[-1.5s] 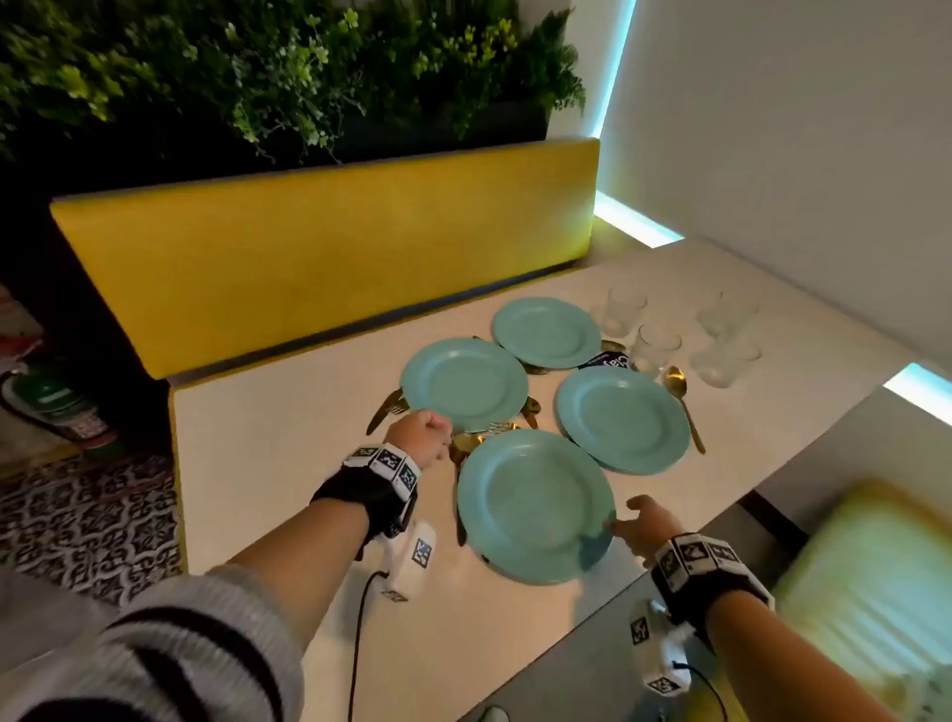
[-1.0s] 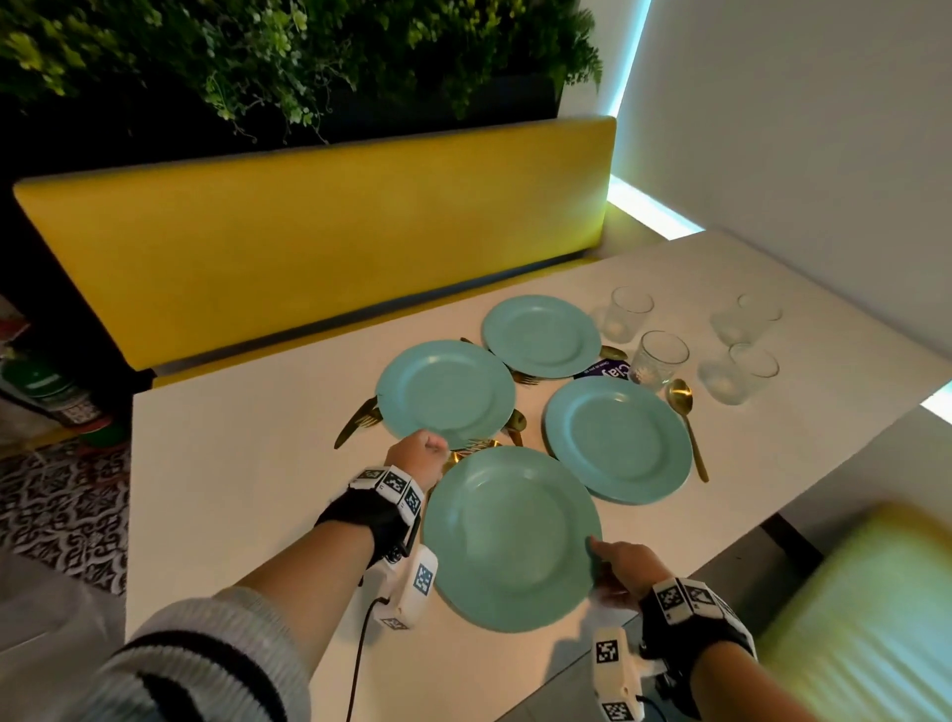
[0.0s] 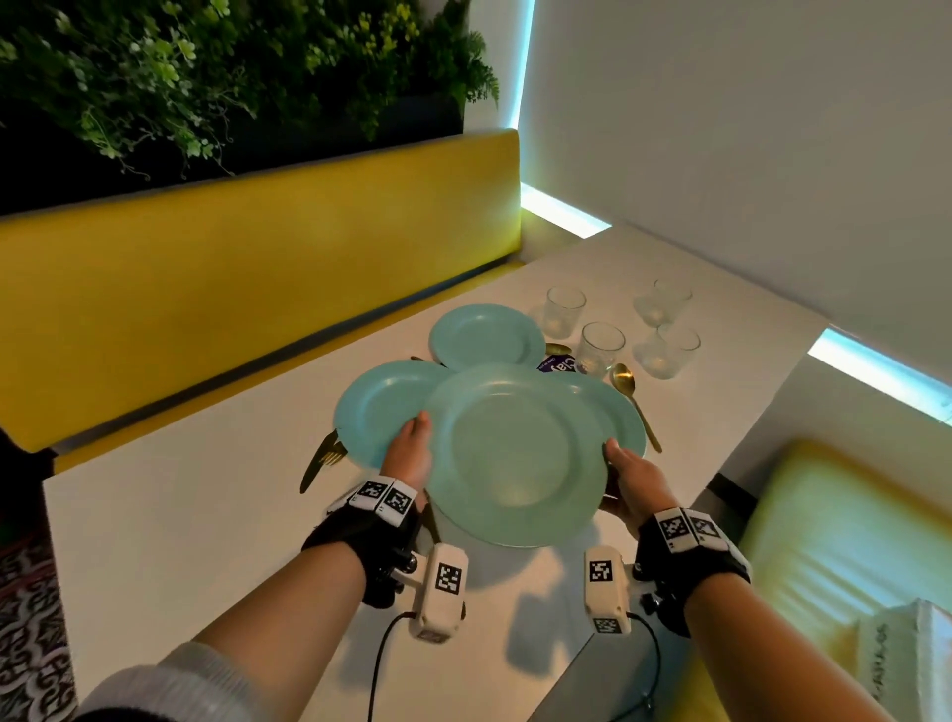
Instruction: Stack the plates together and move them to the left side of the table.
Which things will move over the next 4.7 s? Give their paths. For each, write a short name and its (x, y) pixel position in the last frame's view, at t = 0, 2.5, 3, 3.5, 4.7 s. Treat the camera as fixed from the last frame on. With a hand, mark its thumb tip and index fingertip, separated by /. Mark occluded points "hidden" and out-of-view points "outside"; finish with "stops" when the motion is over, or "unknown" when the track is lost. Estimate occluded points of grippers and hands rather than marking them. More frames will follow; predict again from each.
teal plate: (515, 454) (508, 384) (495, 383) (465, 372) (433, 351)
teal plate: (384, 408) hidden (386, 387) (370, 379) hidden
teal plate: (486, 336) (486, 336) (486, 336) hidden (517, 348)
right hand: (604, 442)/(588, 452) (570, 348)/(566, 369) (559, 369)/(573, 364) (533, 329)/(527, 344) (529, 356)/(530, 361)

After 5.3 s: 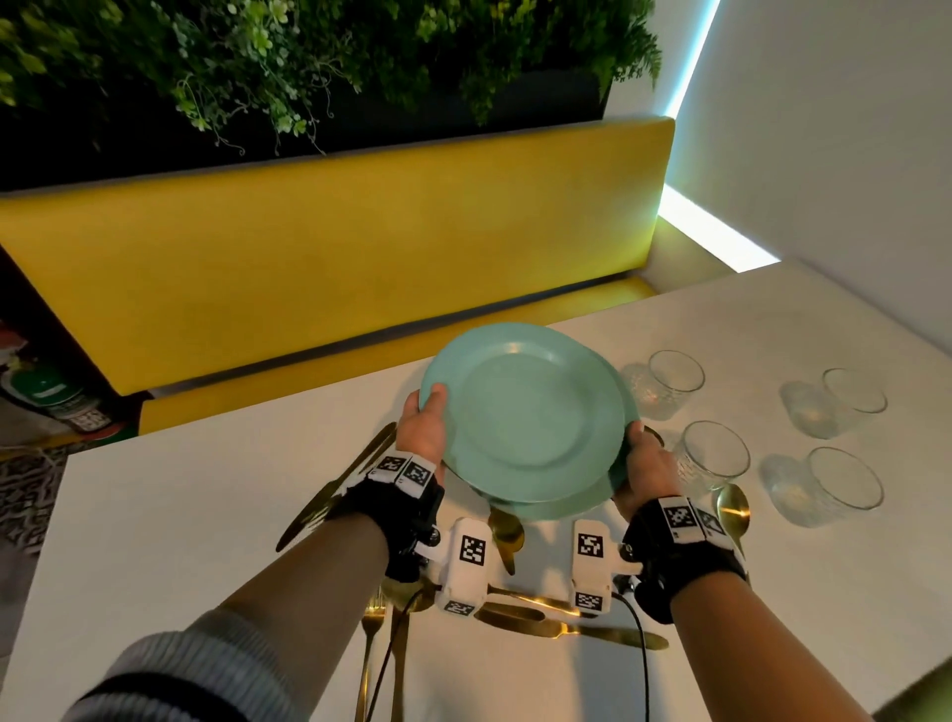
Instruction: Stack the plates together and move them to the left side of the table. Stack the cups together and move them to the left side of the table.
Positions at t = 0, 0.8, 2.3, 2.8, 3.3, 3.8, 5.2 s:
teal plate: (524, 411) (465, 475) (216, 528) (219, 502) (212, 493) stops
left hand: (440, 383)/(435, 384) (349, 447)/(348, 445) (43, 542)/(62, 565) (65, 506)/(74, 535) (66, 516)/(48, 532) (331, 477)/(346, 478) (676, 491)/(641, 426)
right hand: (626, 425)/(609, 425) (547, 473)/(523, 485) (220, 535)/(243, 530) (217, 500)/(249, 497) (225, 499)/(279, 480) (460, 519)/(446, 509) (671, 474)/(704, 452)

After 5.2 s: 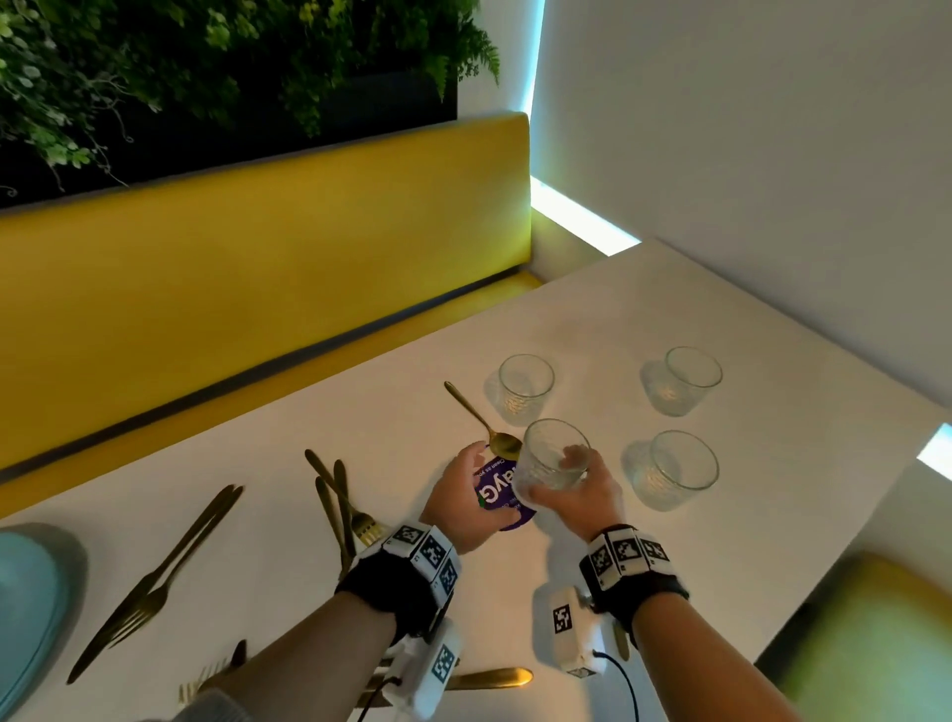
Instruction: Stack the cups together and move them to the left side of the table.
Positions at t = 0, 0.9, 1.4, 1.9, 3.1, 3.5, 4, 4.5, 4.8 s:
clear drinking glass: (550, 460) (539, 457) (512, 468) (284, 632) outside outside outside outside outside
clear drinking glass: (677, 469) (678, 467) (676, 472) (465, 585) outside outside outside outside outside
left hand: (521, 510)/(488, 443) (558, 500)/(516, 454) (536, 513)/(499, 471) (335, 687)/(292, 597) outside outside outside outside outside
right hand: (523, 489)/(560, 455) (645, 501)/(702, 481) (640, 492)/(691, 470) (428, 617)/(493, 552) outside outside outside outside outside/(10, 709)

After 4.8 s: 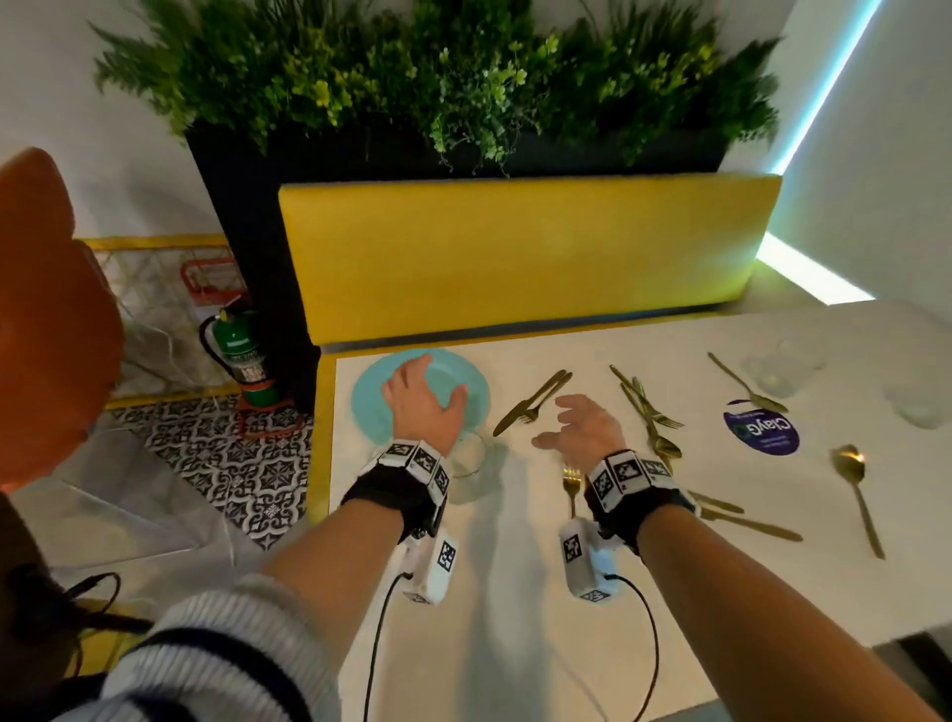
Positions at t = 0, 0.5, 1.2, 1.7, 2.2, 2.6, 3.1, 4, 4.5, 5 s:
clear drinking glass: (791, 366) (791, 366) (791, 366) (789, 364) (803, 356) (780, 370) (590, 490) (415, 538) (413, 528) (412, 516)
clear drinking glass: (925, 402) (925, 402) (925, 402) (941, 403) (945, 400) (896, 400) (693, 480) (511, 534) (485, 525) (478, 511)
left hand: (472, 380)/(431, 362) (709, 367)/(687, 361) (808, 385)/(751, 354) (808, 388)/(768, 359) (825, 379)/(780, 350) (807, 400)/(757, 359) (615, 530)/(573, 468) (438, 577)/(391, 523) (438, 566)/(389, 518) (435, 554)/(377, 489)
right hand: (529, 437)/(551, 403) (783, 390)/(781, 392) (915, 416)/outside (903, 404)/outside (911, 406)/outside (858, 417)/(899, 405) (658, 513)/(701, 485) (494, 580)/(527, 523) (465, 568)/(507, 511) (459, 554)/(498, 499)

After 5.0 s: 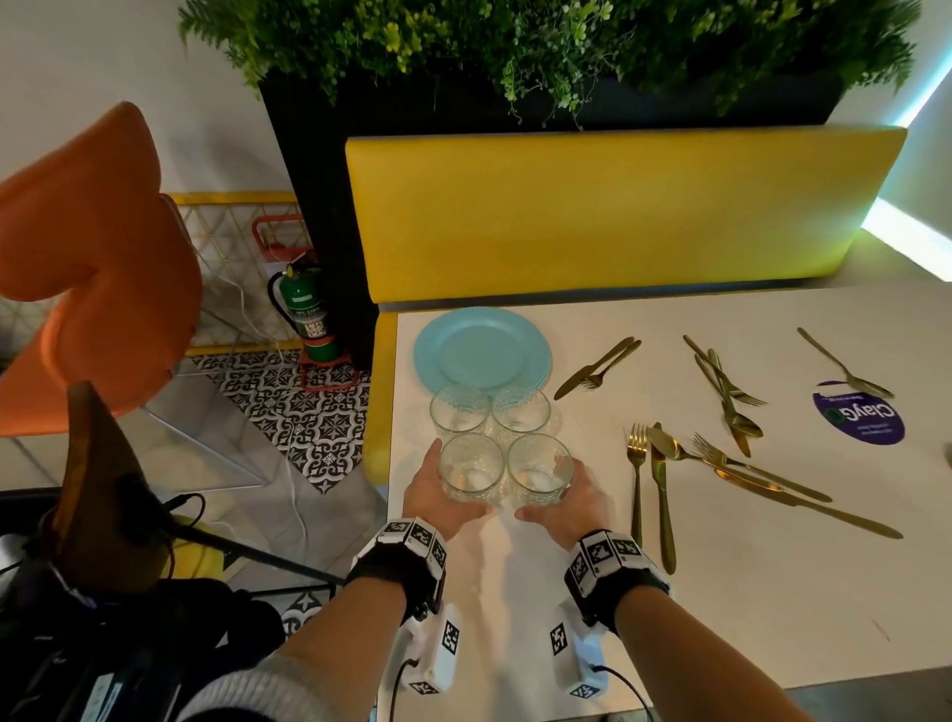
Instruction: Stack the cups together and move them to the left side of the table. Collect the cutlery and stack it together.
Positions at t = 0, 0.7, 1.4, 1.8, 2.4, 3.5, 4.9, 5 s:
gold fork: (637, 476) (637, 476) (637, 476) (637, 476) (616, 443) (621, 394) (642, 446) (641, 447)
gold spoon: (692, 456) (692, 456) (692, 456) (692, 456) (692, 456) (661, 429) (652, 387) (651, 388)
gold fork: (759, 469) (759, 469) (759, 469) (759, 469) (759, 469) hidden (736, 445) (735, 446)
left hand: (493, 509)/(437, 441) (494, 502)/(429, 442) (588, 378)/(588, 370) (648, 454)/(636, 454) (624, 448)/(604, 449) (639, 388)/(632, 391) (646, 391)/(658, 402) (652, 394)/(657, 403)
right hand: (517, 511)/(558, 462) (534, 512)/(564, 457) (676, 480)/(674, 470) (720, 466)/(713, 460) (763, 457)/(757, 454) (705, 439)/(702, 442) (749, 451)/(745, 457) (746, 452)/(743, 456)

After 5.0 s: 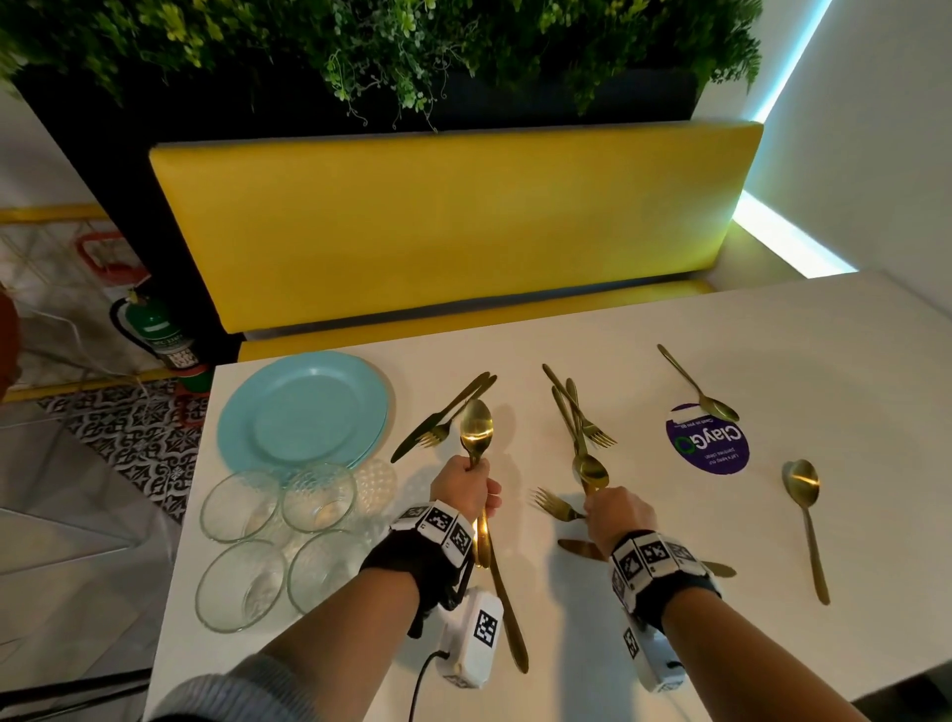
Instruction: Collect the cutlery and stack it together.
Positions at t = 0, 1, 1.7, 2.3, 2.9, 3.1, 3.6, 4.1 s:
gold fork: (480, 514) (532, 440) (576, 425) (604, 436) (593, 421) (584, 416) (572, 418) (513, 412)
gold spoon: (478, 454) (534, 421) (583, 416) (618, 428) (604, 407) (595, 402) (586, 402) (521, 393)
gold fork: (570, 511) (549, 432) (597, 416) (632, 425) (618, 409) (606, 408) (592, 407) (532, 398)
gold spoon: (808, 521) (808, 521) (808, 521) (799, 493) (647, 409) (610, 409) (594, 401) (524, 395)
gold spoon: (698, 387) (698, 387) (698, 387) (698, 387) (698, 387) (698, 387) (698, 387) (679, 365)
left hand: (482, 458)/(488, 468) (542, 455)/(552, 443) (593, 429)/(595, 437) (627, 437)/(628, 442) (614, 419)/(621, 425) (602, 404)/(612, 417) (584, 407)/(599, 416) (526, 394)/(540, 400)
right hand: (590, 507)/(592, 507) (547, 433)/(553, 447) (683, 443)/(675, 450) (799, 513)/(807, 535) (651, 407)/(655, 419) (615, 409)/(617, 417) (592, 415)/(599, 420) (694, 379)/(698, 390)

